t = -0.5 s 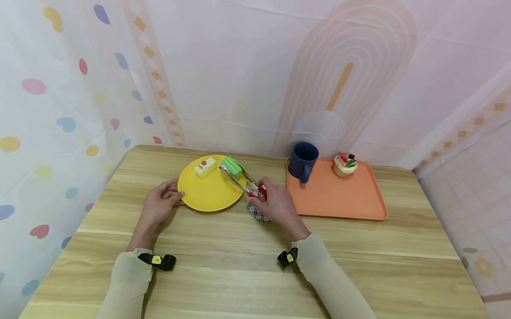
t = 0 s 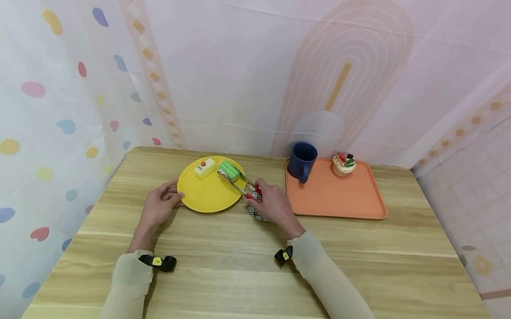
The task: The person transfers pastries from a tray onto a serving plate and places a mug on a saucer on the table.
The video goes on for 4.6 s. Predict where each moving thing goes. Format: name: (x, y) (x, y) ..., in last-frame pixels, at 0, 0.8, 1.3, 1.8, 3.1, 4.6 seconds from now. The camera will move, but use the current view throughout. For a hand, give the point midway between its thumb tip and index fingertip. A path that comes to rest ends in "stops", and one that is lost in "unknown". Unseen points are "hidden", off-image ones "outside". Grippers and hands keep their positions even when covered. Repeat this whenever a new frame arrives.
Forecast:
metal tongs with red handles: (248, 188) (246, 190) (251, 191) (260, 191) (286, 190) (318, 183)
right hand: (238, 193) (237, 194) (242, 197) (252, 197) (275, 193) (305, 184)

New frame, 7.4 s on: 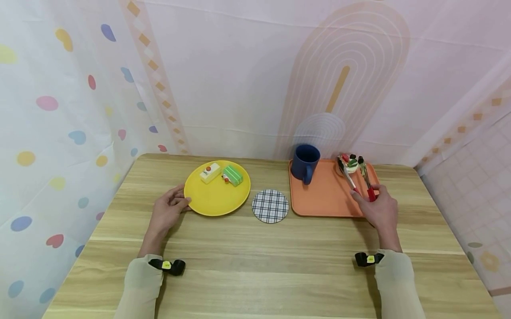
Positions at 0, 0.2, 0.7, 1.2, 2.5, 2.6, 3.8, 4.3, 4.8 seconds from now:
metal tongs with red handles: (362, 187) (362, 187) (359, 187) (356, 186) (358, 186) (358, 186) (352, 181) (347, 181) (338, 180)
fruit-topped cream cupcake: (349, 165) (349, 165) (348, 164) (348, 165) (349, 163) (349, 163) (341, 155) (333, 154) (324, 153)
right hand: (350, 188) (350, 188) (345, 189) (343, 187) (343, 190) (343, 189) (337, 187) (330, 188) (322, 190)

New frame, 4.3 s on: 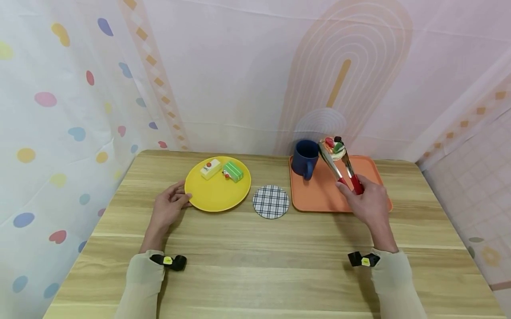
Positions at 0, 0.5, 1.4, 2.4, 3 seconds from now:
metal tongs with red handles: (347, 176) (339, 175) (315, 176) (284, 181) (271, 186)
fruit-topped cream cupcake: (334, 149) (325, 148) (298, 149) (265, 156) (249, 162)
right hand: (331, 184) (323, 185) (300, 186) (270, 188) (258, 192)

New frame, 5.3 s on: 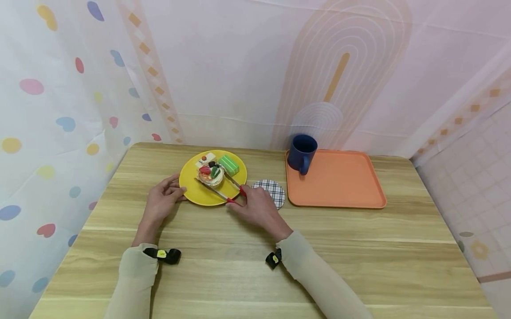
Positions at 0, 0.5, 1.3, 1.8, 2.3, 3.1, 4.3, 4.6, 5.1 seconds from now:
metal tongs with red handles: (234, 193) (240, 196) (250, 196) (261, 194) (274, 192) (298, 193) (333, 190) (343, 192) (356, 198)
right hand: (223, 201) (230, 203) (239, 205) (249, 203) (261, 200) (283, 197) (318, 194) (326, 195) (340, 200)

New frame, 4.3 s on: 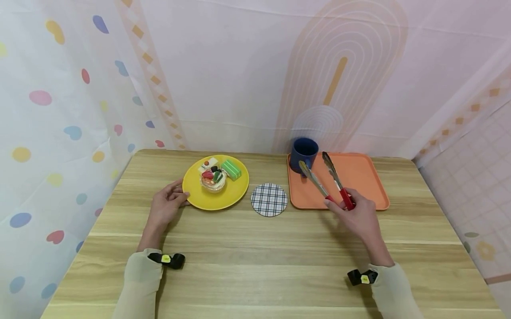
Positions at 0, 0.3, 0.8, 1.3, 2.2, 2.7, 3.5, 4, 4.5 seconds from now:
metal tongs with red handles: (335, 192) (345, 194) (358, 199) (369, 208) (383, 220) (383, 223) stops
right hand: (320, 196) (329, 197) (343, 202) (353, 216) (370, 221) (370, 226) (371, 225) (370, 212) (351, 195)

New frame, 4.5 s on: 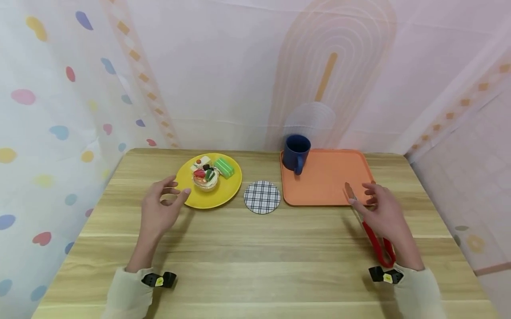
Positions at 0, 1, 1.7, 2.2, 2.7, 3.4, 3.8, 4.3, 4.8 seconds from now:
left hand: (172, 182) (213, 192) (235, 197) (244, 199) (242, 199) stops
right hand: (343, 191) (319, 175) (304, 170) (296, 168) (288, 162) (282, 162) (283, 163) (286, 164) (290, 167)

